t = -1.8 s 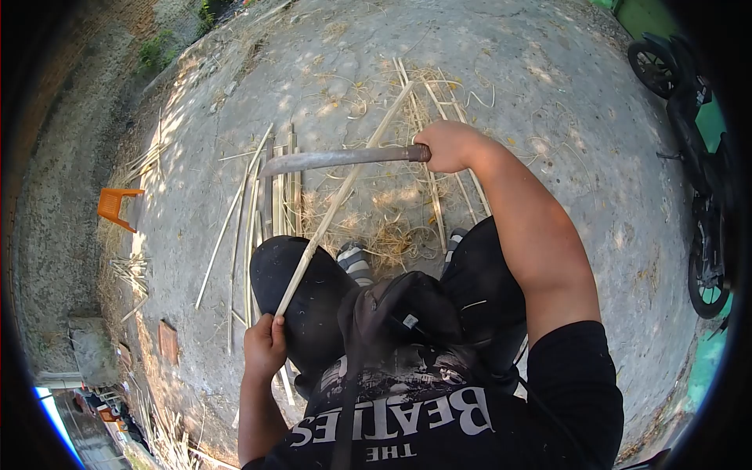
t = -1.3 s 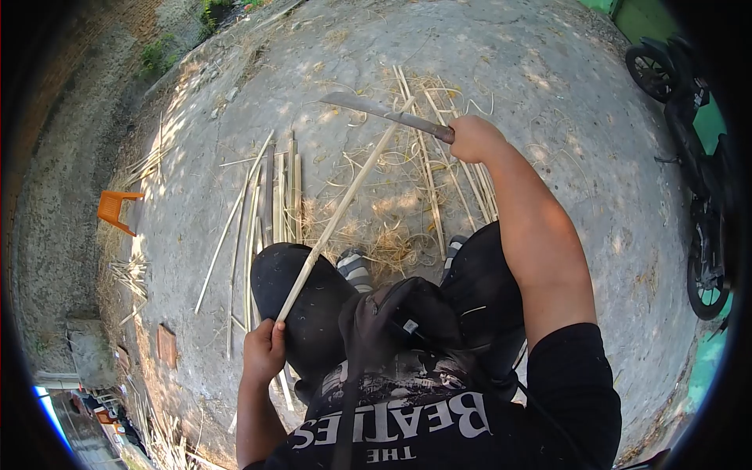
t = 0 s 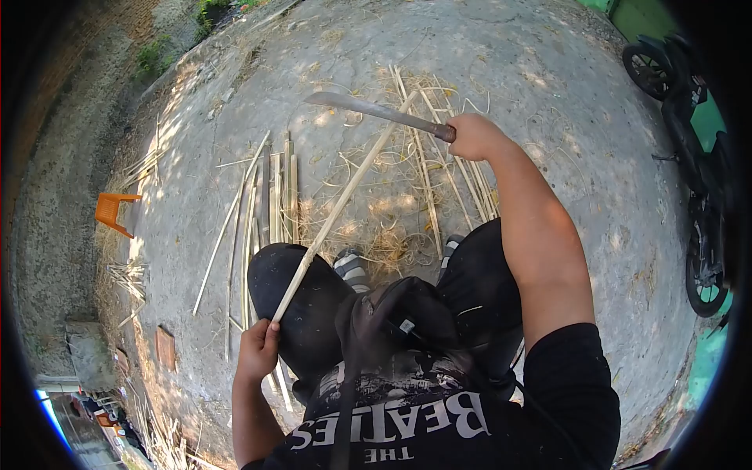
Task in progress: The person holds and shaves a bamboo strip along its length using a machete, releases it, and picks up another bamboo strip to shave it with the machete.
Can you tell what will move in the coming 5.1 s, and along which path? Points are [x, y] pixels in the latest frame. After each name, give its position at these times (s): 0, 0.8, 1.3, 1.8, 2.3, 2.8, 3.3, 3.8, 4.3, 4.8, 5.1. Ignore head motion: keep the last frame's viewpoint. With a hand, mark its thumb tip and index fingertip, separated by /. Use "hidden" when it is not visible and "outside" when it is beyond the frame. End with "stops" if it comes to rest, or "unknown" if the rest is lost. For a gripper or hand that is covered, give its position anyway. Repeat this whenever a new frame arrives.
machete with brown handle: [385, 114] [358, 154] [413, 94] [533, 100] [532, 238] [518, 227] [493, 209] [527, 225] [499, 208] [474, 205] [478, 200]
long pale bamboo strip: [338, 208] [337, 207] [321, 185] [210, 242] [215, 299] stops
left hand: [276, 322]/[273, 340] [272, 323]/[272, 342] [268, 320]/[274, 339] [225, 344]/[211, 337] [287, 383]/[290, 388] [279, 363]/[280, 366] [284, 376]/[286, 381] [285, 373]/[287, 377] [279, 377]/[280, 382] [285, 371]/[285, 370] [283, 376]/[283, 378]
right hand: [457, 147]/[455, 143] [445, 168]/[443, 160] [465, 144]/[469, 138] [521, 143]/[528, 146] [508, 302]/[515, 304] [515, 282]/[524, 279] [482, 275]/[492, 277] [521, 284]/[528, 285] [491, 276]/[497, 275] [490, 267]/[496, 264] [495, 248]/[501, 245]

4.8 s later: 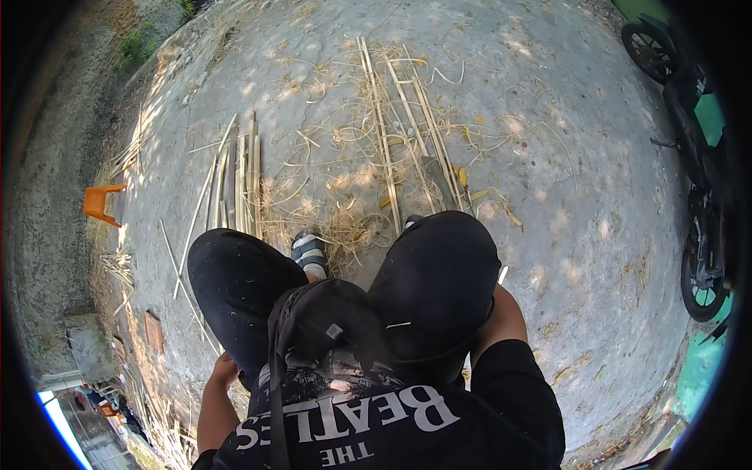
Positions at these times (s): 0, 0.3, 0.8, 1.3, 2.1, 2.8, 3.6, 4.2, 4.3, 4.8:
machete with brown handle: [438, 183] [444, 177] [439, 178] [426, 181] [498, 182] [569, 150] [601, 102] [167, 189] [183, 194] [205, 167]
long pale bamboo strip: [437, 134] [437, 134] [437, 134] [436, 144] [446, 159] [429, 147] [216, 174] [226, 109] [233, 118] [242, 139]
left hand: [243, 354]/[244, 352] [241, 358]/[244, 359] [239, 361]/[241, 361] [242, 355]/[243, 353] [212, 328]/[216, 328] [316, 107]/[318, 63] [169, 216]/[164, 221] [193, 252]/[206, 268] [192, 256]/[204, 269] [200, 261]/[208, 276]
right hand: [455, 251]/[463, 248] [461, 231]/[470, 227] [453, 218]/[463, 227] [446, 218]/[457, 225] [494, 237]/[503, 236] [576, 286]/[575, 266] [618, 201]/[626, 195] [245, 190]/[246, 169] [253, 178]/[250, 160] [289, 181]/[287, 163]

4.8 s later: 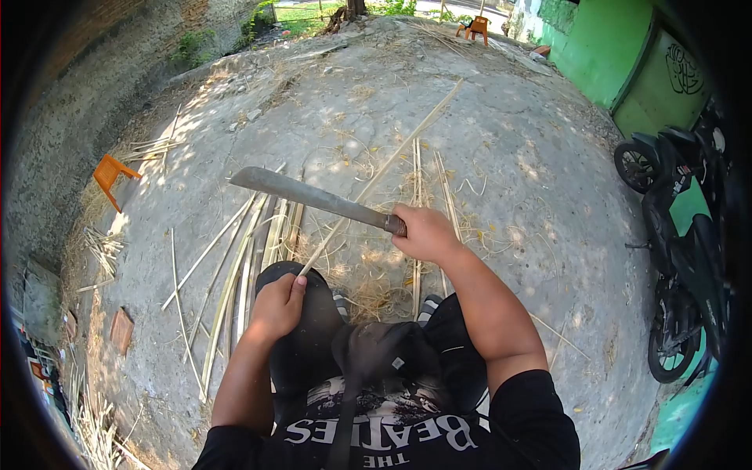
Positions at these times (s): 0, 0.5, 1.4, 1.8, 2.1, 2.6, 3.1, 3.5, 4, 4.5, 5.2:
machete with brown handle: [325, 201] [322, 226] [321, 236] [342, 201] [362, 175] [334, 230] [334, 246] [355, 196] [372, 170] [363, 175] [344, 195]
long pale bamboo strip: [364, 194] [363, 196] [361, 216] [359, 213] [355, 204] [363, 211] [368, 217] [362, 211] [360, 204] [341, 221] [331, 218]
left hand: [302, 277]/[295, 294] [306, 278]/[297, 294] [308, 281]/[299, 294] [306, 280]/[297, 293] [302, 282]/[296, 295] [304, 286]/[298, 296] [308, 284]/[301, 295] [306, 282]/[300, 294] [308, 280]/[303, 290] [278, 298]/[272, 308] [269, 311]/[265, 322]
right hand: [399, 238]/[401, 225] [390, 252]/[392, 242] [389, 253]/[389, 243] [405, 234]/[405, 226] [422, 225]/[422, 219] [409, 238]/[409, 232] [405, 247]/[403, 238] [419, 232]/[417, 226] [428, 220]/[429, 214] [425, 219]/[425, 213] [408, 229]/[410, 224]

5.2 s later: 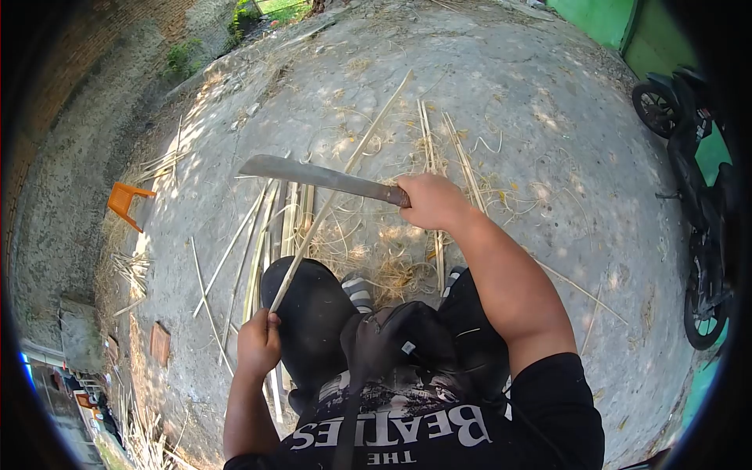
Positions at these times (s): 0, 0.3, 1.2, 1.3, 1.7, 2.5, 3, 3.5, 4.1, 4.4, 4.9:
machete with brown handle: [333, 180] [331, 186] [318, 223] [345, 160] [308, 215] [345, 158] [315, 242] [318, 216] [338, 172] [335, 202] [319, 235]
long pale bamboo strip: [327, 206] [312, 209] [329, 209] [307, 213] [312, 202] [306, 219] [323, 218] [318, 203] [307, 212] [318, 230] [322, 215]
left hand: [272, 314]/[271, 324] [267, 316]/[267, 325] [270, 311]/[269, 320] [251, 319]/[250, 330] [260, 310]/[261, 320] [241, 327]/[240, 343] [262, 317]/[259, 331] [257, 321]/[257, 335] [252, 321]/[251, 336] [245, 329]/[241, 345] [254, 317]/[252, 333]
right hand: [409, 206]/[411, 199] [407, 209]/[412, 194] [395, 219]/[398, 209] [418, 188]/[422, 181] [388, 218]/[390, 207] [424, 184]/[428, 177] [390, 218]/[389, 210] [398, 219]/[399, 208] [416, 195]/[417, 187] [419, 189]/[420, 182] [400, 215]/[398, 208]

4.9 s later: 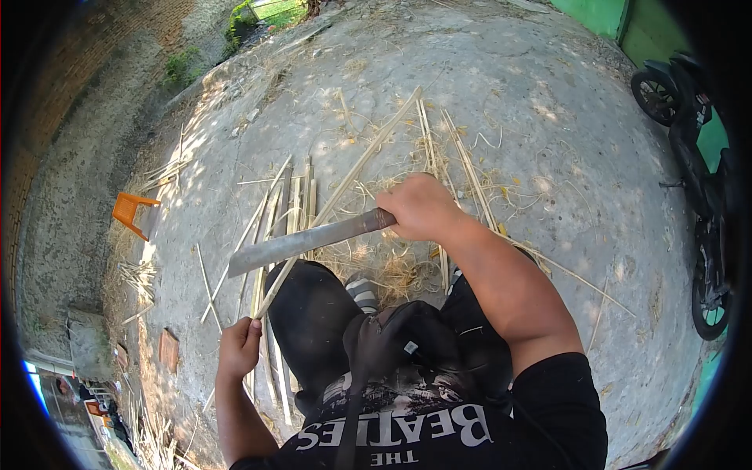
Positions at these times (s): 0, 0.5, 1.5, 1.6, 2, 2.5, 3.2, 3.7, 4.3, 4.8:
machete with brown handle: [317, 237] [332, 177] [370, 141] [372, 141] [327, 224] [331, 184] [334, 173] [383, 133] [377, 135] [355, 163]
long pale bamboo strip: [321, 217] [304, 222] [305, 239] [310, 239] [317, 216] [309, 210] [304, 209] [309, 237] [281, 237] [279, 237]
left hand: [257, 319]/[256, 336] [247, 330]/[247, 346] [240, 354]/[242, 370] [244, 352]/[245, 369] [250, 333]/[252, 350] [256, 325]/[259, 342] [254, 326]/[256, 342] [241, 339]/[239, 355] [218, 348]/[220, 364] [214, 353]/[216, 370]
right hand: [397, 214]/[395, 207] [414, 197]/[414, 189] [438, 181]/[436, 175] [441, 180]/[439, 174] [407, 203]/[405, 198] [414, 198]/[413, 192] [411, 197]/[414, 189] [440, 176]/[440, 171] stops

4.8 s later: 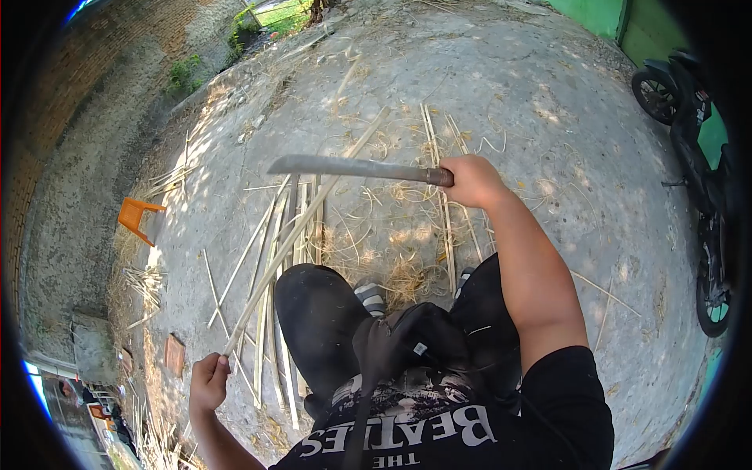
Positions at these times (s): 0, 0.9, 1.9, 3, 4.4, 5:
machete with brown handle: [364, 168] [369, 157] [393, 113] [322, 196] [324, 223] [315, 196]
long pale bamboo strip: [289, 242] [318, 240] [310, 216] [324, 210] [334, 206] [321, 215]
left hand: [224, 357]/[226, 373] [249, 346]/[248, 360] [249, 334]/[251, 348] [295, 303]/[302, 323] [316, 279]/[326, 292] [312, 279]/[321, 296]
right hand: [447, 185]/[446, 179] [429, 189]/[436, 185] [457, 161]/[463, 159] [411, 207]/[413, 198] [402, 220]/[400, 206] [400, 208]/[403, 200]

